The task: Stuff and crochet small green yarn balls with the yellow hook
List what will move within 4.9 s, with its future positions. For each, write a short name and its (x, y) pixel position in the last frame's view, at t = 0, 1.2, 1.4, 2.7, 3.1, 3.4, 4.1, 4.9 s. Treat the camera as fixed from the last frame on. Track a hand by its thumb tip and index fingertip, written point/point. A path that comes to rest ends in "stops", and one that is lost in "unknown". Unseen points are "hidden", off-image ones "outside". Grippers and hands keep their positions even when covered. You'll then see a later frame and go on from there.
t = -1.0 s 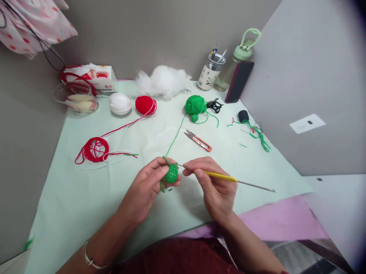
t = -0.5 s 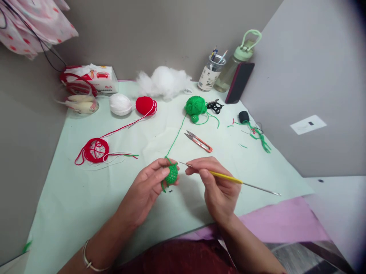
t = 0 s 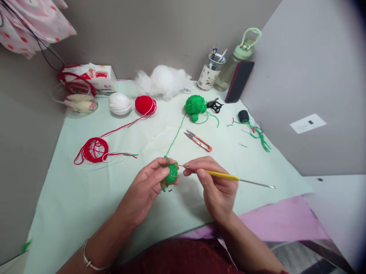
yellow crochet hook: (224, 176) (226, 184) (225, 184) (218, 194) (216, 193) (218, 192) (220, 200) (216, 203)
small green crocheted ball: (170, 174) (171, 174) (172, 175) (168, 172) (169, 173) (175, 177) (177, 179) (178, 183)
left hand: (172, 166)/(174, 166) (174, 169)/(174, 159) (174, 169)/(174, 158) (175, 173)/(167, 152) (177, 173)/(169, 151) (180, 174)/(169, 148) (176, 168)/(175, 152) (178, 171)/(178, 155)
right hand: (197, 169)/(188, 168) (197, 173)/(186, 174) (196, 173)/(186, 174) (189, 178)/(180, 176) (188, 178)/(179, 176) (190, 176)/(182, 173) (191, 181)/(184, 176) (191, 181)/(184, 175)

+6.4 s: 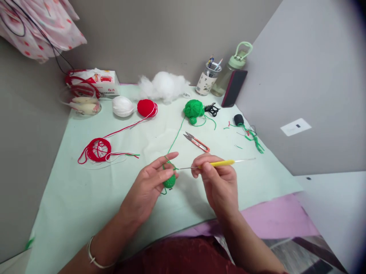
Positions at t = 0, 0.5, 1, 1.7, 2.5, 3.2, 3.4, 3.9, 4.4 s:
yellow crochet hook: (220, 164) (221, 163) (200, 190) (227, 172) (221, 178) (222, 163) (210, 171) (222, 164) (166, 156)
small green crocheted ball: (169, 180) (174, 185) (175, 184) (175, 183) (169, 182) (169, 192) (174, 193) (162, 191) (145, 157)
left hand: (176, 168)/(176, 154) (180, 169)/(180, 155) (181, 169)/(178, 154) (183, 168)/(182, 156) (181, 168)/(181, 156) (181, 170)/(180, 154) (184, 172)/(178, 151) (179, 168)/(181, 157) (151, 147)/(145, 150)
right hand: (199, 164)/(191, 167) (203, 163)/(196, 166) (184, 172)/(174, 170) (200, 168)/(193, 167) (194, 172)/(185, 169) (203, 162)/(196, 165) (194, 167)/(186, 169) (201, 164)/(193, 165) (190, 151)/(188, 141)

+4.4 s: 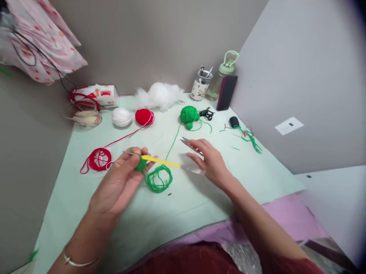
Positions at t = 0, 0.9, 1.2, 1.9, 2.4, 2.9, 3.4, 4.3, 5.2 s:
yellow crochet hook: (160, 161) (153, 188) (166, 158) (188, 159) (194, 153) (195, 153) (197, 153) (202, 161) (199, 161)
small green crocheted ball: (141, 164) (137, 178) (147, 161) (156, 162) (159, 169) (155, 163) (156, 167) (168, 157) (165, 155)
orange thread snips: (192, 145) (151, 169) (181, 172) stops
large green yarn ball: (189, 115) (189, 115) (189, 115) (189, 115) (189, 115) (178, 117) (118, 146) stops
left hand: (145, 154)/(141, 157) (133, 158)/(130, 169) (153, 143)/(149, 147) (170, 151)/(171, 150) (169, 158)/(169, 166) (166, 149)/(165, 157) (169, 158)/(168, 164) (174, 166)/(175, 158) (165, 165)/(169, 172)
right hand: (187, 156)/(184, 146) (158, 172)/(157, 169) (168, 177)/(167, 138) (175, 151)/(170, 161) (177, 153)/(177, 166) (182, 122)/(179, 114) (181, 152)/(175, 156) (190, 144)/(190, 154) (185, 135)/(188, 144)

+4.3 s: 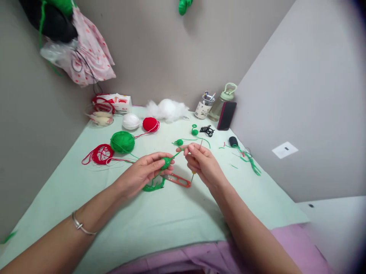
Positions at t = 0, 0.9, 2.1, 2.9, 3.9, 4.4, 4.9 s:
yellow crochet hook: (196, 162) (194, 166) (196, 161) (179, 174) (184, 174) (192, 167) (188, 169)
small green crocheted ball: (166, 163) (164, 161) (192, 128) stops
orange thread snips: (178, 180) (178, 180) (187, 162) (198, 152) stops
loose coil of green yarn: (154, 183) (154, 183) (154, 183) (151, 188) (158, 182) (125, 160) (126, 166)
left hand: (170, 161)/(172, 159) (162, 162)/(164, 172) (134, 176)/(133, 171) (153, 156)/(154, 174) (148, 154)/(150, 154) (144, 157)/(138, 161) (162, 163)/(166, 163)
right hand: (187, 144)/(186, 156) (184, 139)/(186, 149) (185, 169)/(184, 165) (162, 171)/(163, 176) (171, 167)/(173, 168) (183, 148)/(183, 146) (171, 162)/(173, 158)

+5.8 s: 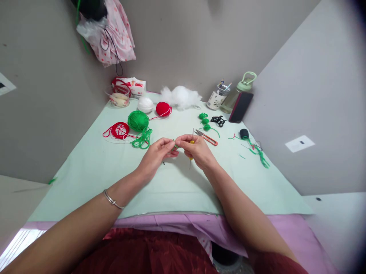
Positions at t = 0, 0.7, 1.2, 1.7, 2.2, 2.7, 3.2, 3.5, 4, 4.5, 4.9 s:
yellow crochet hook: (192, 148) (204, 141) (212, 137) (205, 140) (197, 144) (195, 138) (193, 142) (188, 156) (186, 160) (180, 162) (197, 142)
left hand: (177, 140)/(175, 145) (160, 130)/(155, 133) (178, 144)/(173, 147) (184, 154)/(181, 157) (180, 149)/(176, 151) (172, 140)/(169, 144) (171, 139)/(167, 143) (168, 139)/(165, 141) (169, 138)/(166, 142) (172, 141)/(170, 146) (174, 141)/(173, 146)
right hand: (174, 142)/(176, 144) (177, 152)/(176, 153) (199, 132)/(195, 128) (180, 149)/(178, 151) (198, 126)/(186, 138) (209, 125)/(191, 138) (181, 142)/(180, 141) (174, 152)/(169, 148) (174, 151)/(167, 149) (177, 150)/(165, 146) (181, 141)/(176, 143)

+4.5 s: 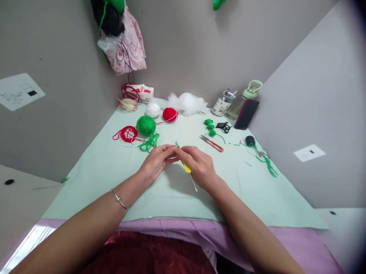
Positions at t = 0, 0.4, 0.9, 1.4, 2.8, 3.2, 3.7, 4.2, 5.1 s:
yellow crochet hook: (187, 167) (205, 148) (208, 140) (207, 142) (248, 196) (245, 194) (253, 191) (246, 185) (254, 193)
loose coil of green yarn: (149, 142) (149, 142) (149, 142) (149, 142) (156, 153) (156, 154) (157, 159) (161, 165) (162, 170)
left hand: (180, 146)/(178, 151) (182, 146)/(180, 151) (185, 147)/(184, 154) (189, 148)/(188, 155) (202, 178)/(204, 170) (204, 178)/(204, 167) (199, 174)/(199, 162) (205, 176)/(204, 163) (204, 179)/(203, 169)
right hand: (185, 155)/(173, 151) (190, 146)/(184, 148) (196, 139)/(191, 147) (200, 140)/(193, 147) (222, 183)/(213, 182) (217, 183)/(209, 181) (226, 180)/(216, 179) (225, 180)/(217, 180) (225, 185)/(215, 182)

